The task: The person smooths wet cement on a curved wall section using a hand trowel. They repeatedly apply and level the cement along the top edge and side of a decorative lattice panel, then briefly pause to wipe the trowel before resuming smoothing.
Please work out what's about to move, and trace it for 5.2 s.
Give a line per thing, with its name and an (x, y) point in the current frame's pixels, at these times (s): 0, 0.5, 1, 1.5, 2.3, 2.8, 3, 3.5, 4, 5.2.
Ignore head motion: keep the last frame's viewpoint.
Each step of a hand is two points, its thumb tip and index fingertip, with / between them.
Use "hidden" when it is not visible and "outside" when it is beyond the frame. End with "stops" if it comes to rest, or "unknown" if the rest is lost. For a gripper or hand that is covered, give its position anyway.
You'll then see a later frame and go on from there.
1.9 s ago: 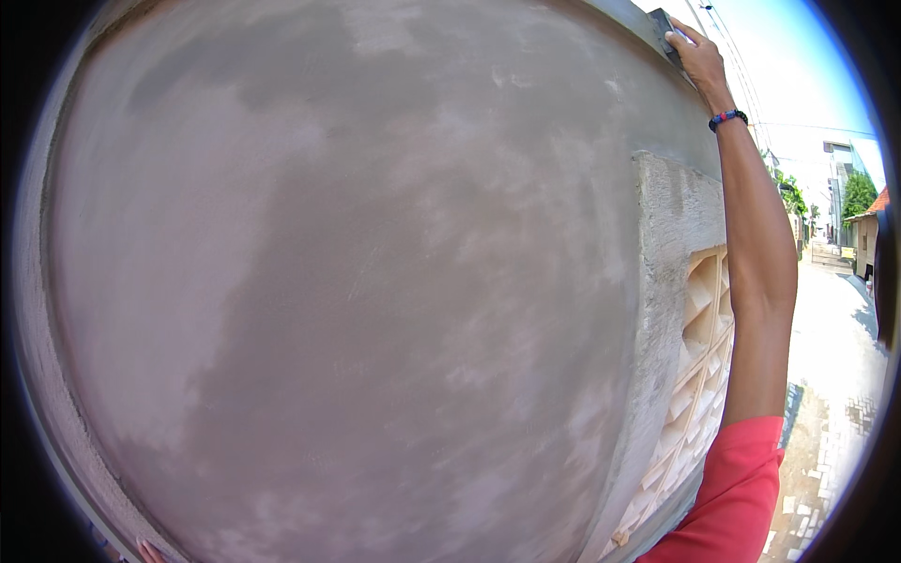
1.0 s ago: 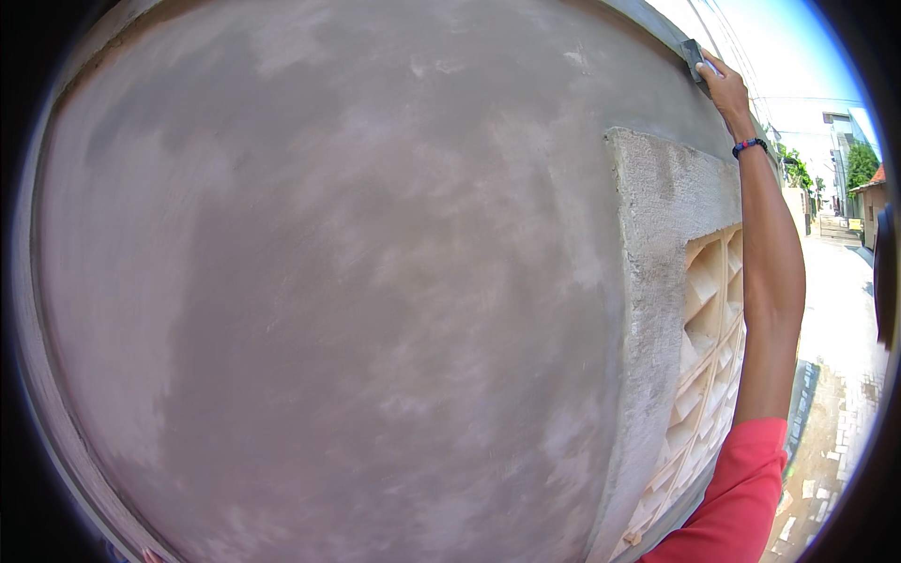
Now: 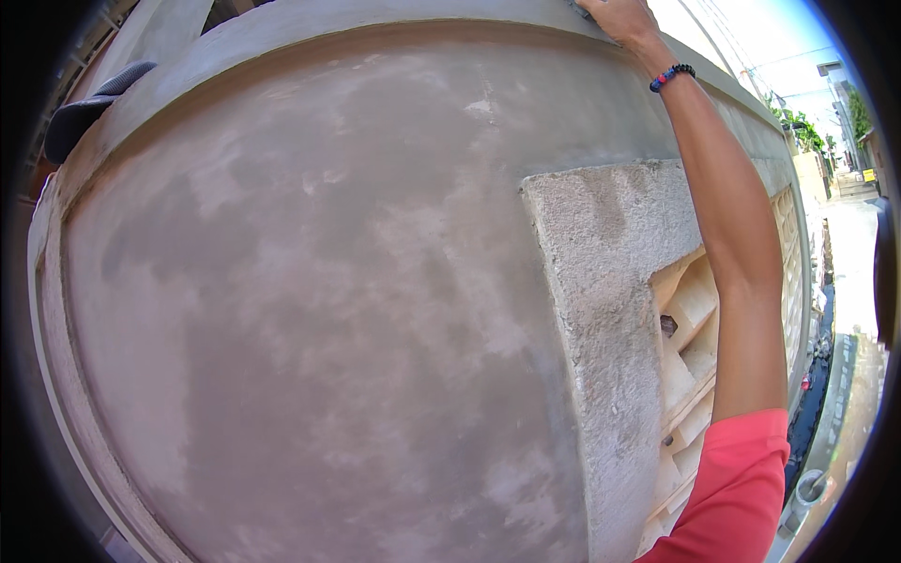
small dark gray smoothing block (trowel): (581, 7) (576, 10) outside outside (415, 12) outside outside outside outside (224, 31)
right hand: (590, 10)/outside (589, 12)/outside outside outside outside (516, 4)/outside outside outside outside (228, 31)/(235, 7)

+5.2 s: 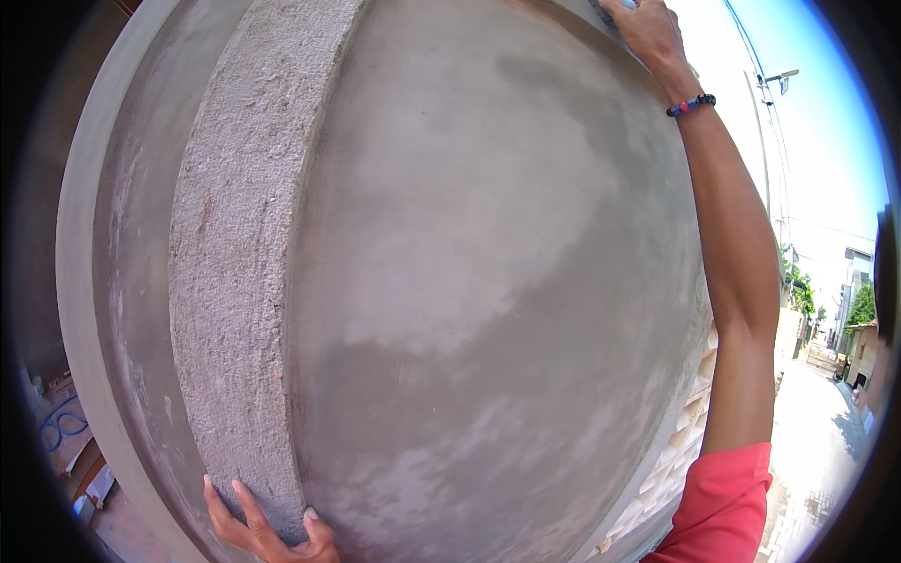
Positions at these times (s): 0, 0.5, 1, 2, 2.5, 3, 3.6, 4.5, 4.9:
small dark gray smoothing block (trowel): (605, 8) (642, 35) outside (677, 97) (708, 129) (719, 160) (692, 98) (584, 17) (605, 16)
left hand: (303, 515)/(235, 482) (298, 509)/(228, 478) (284, 506)/(218, 478) (273, 497)/(203, 478) (277, 491)/(209, 471) (250, 497)/(188, 477) (268, 517)/(208, 477) (293, 518)/(228, 480) (307, 508)/(236, 477)
right hand: (619, 20)/(619, 3) (642, 35)/(643, 19) (594, 16)/outside (692, 104)/(690, 93) (716, 132)/(713, 125) (731, 156)/(734, 146) (698, 98)/(697, 95) (599, 13)/outside (613, 8)/outside

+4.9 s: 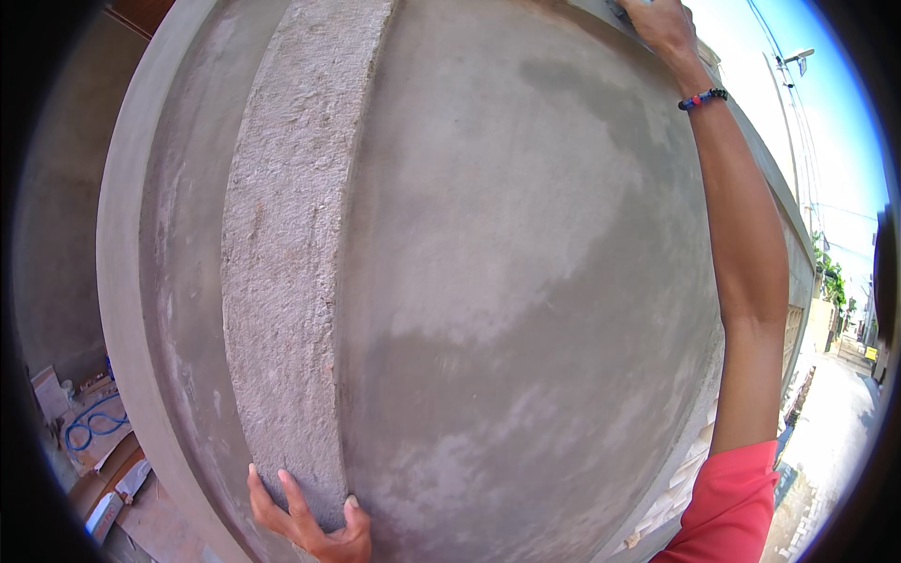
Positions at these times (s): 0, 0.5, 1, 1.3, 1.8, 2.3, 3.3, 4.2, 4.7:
small dark gray smoothing block (trowel): (619, 8) (712, 82) (707, 77) (752, 137) (685, 64) (768, 153) (784, 188) (773, 167) (761, 164)
left hand: (346, 497)/(278, 468) (328, 498)/(266, 471) (320, 487)/(252, 469) (319, 491)/(251, 477) (271, 484)/(218, 466) (280, 482)/(224, 471) unknown
right hand: outside (718, 88)/(724, 76) (718, 88)/(719, 73) (751, 129)/(756, 120) (708, 77)/(698, 59) (769, 157)/(771, 150) (783, 183)/(787, 175) (774, 169)/(779, 160) (770, 162)/(775, 153)

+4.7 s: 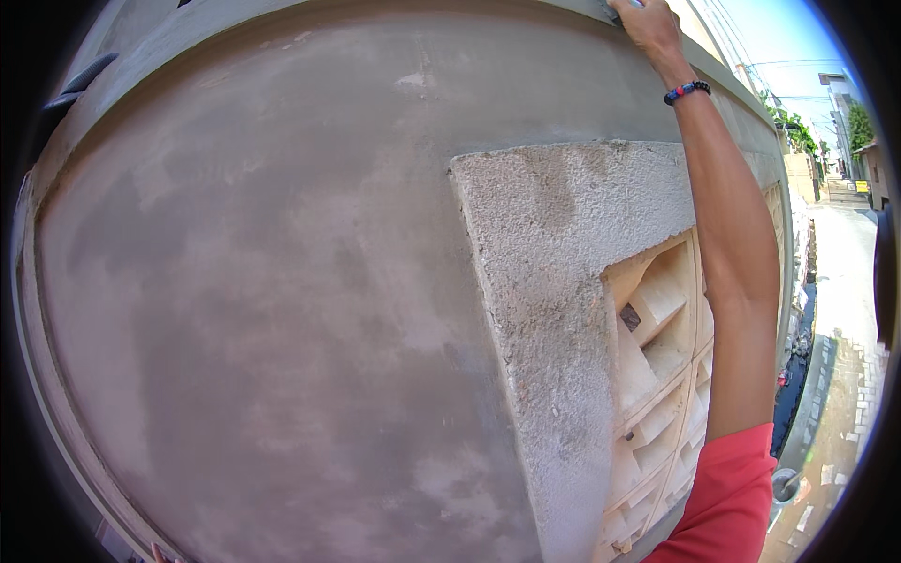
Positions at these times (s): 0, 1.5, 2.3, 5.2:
small dark gray smoothing block (trowel): (614, 10) outside outside hidden

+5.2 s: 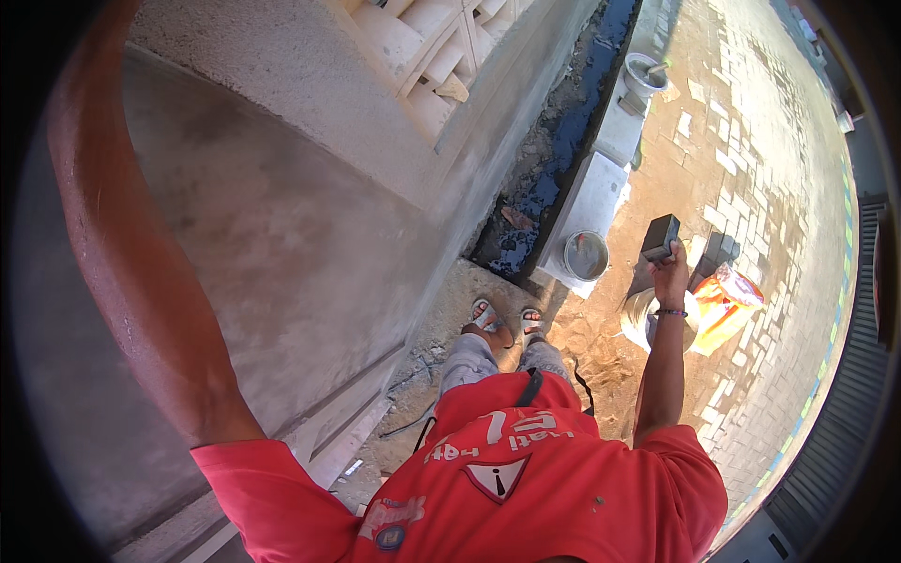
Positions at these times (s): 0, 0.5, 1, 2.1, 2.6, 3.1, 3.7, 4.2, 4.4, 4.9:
small dark gray smoothing block (trowel): (660, 236) (656, 227) (617, 239) (493, 303) (491, 302) (495, 306) (490, 313) (489, 310) (498, 301) (550, 246)
right hand: (677, 243)/(667, 241) (655, 236)/(669, 226) (617, 245)/(626, 235) (499, 303)/(496, 303) (499, 301)/(495, 300) (502, 305)/(499, 306) (498, 310)/(495, 312) (497, 307)/(493, 309) (512, 300)/(500, 301) (572, 253)/(555, 242)

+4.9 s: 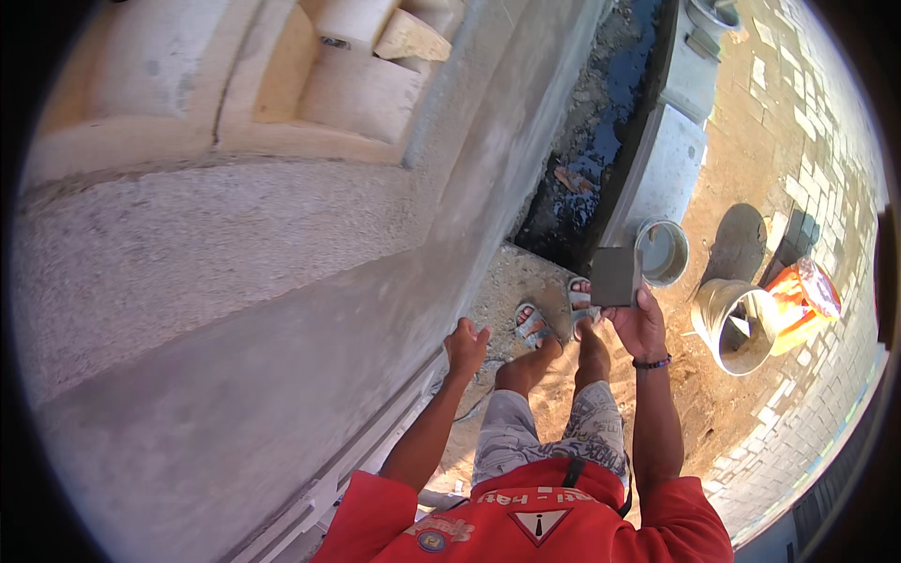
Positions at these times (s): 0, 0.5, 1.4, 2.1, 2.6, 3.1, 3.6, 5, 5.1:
small dark gray smoothing block (trowel): (615, 276) (740, 183) hidden hidden hidden hidden hidden hidden hidden
left hand: (488, 328)/(474, 331) (296, 475)/(94, 408) unknown
right hand: (646, 292)/(623, 267) (745, 192)/(736, 155) unknown

